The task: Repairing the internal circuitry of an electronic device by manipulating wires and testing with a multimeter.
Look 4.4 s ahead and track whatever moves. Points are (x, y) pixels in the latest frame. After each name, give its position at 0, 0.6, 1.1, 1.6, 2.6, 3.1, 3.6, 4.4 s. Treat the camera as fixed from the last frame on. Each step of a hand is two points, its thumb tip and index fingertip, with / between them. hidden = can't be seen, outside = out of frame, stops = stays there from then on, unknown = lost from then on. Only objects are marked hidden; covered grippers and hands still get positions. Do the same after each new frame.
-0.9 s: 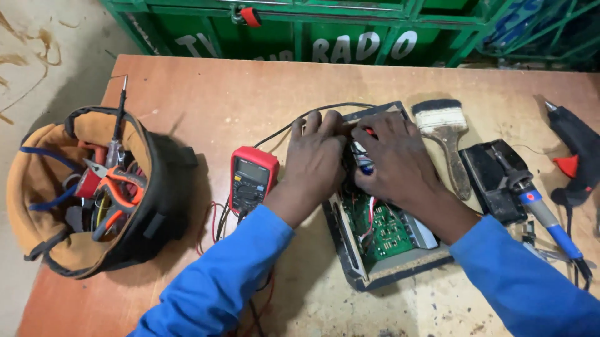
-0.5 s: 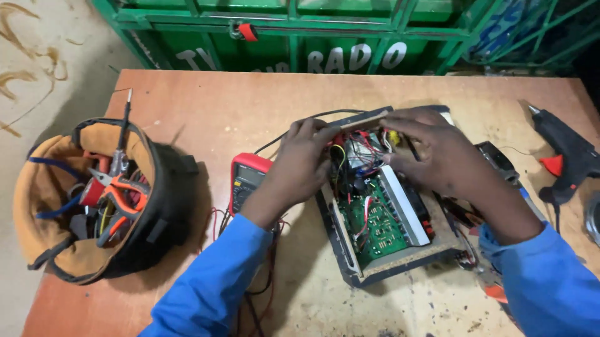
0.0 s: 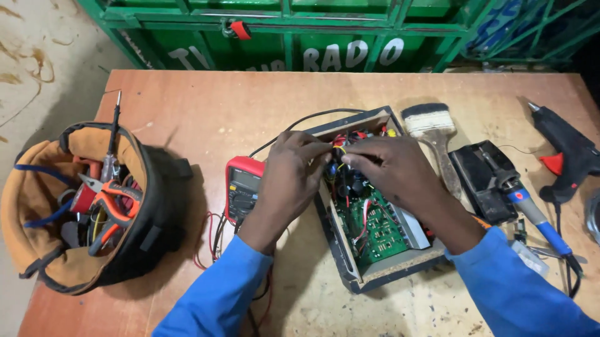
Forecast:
left hand: (327, 160)/(333, 152) (321, 169)/(333, 159) (322, 168)/(327, 155) (327, 173)/(319, 154) (330, 184)/(326, 167) (332, 188)/(335, 173) (332, 191)/(336, 181) (330, 190)/(324, 176)
right hand: (348, 158)/(343, 151) (334, 150)/(334, 140) (333, 165)/(330, 153) (336, 163)/(334, 158) (331, 151)/(333, 145) (333, 152)/(334, 147) (335, 159)/(338, 145) (334, 156)/(354, 113)

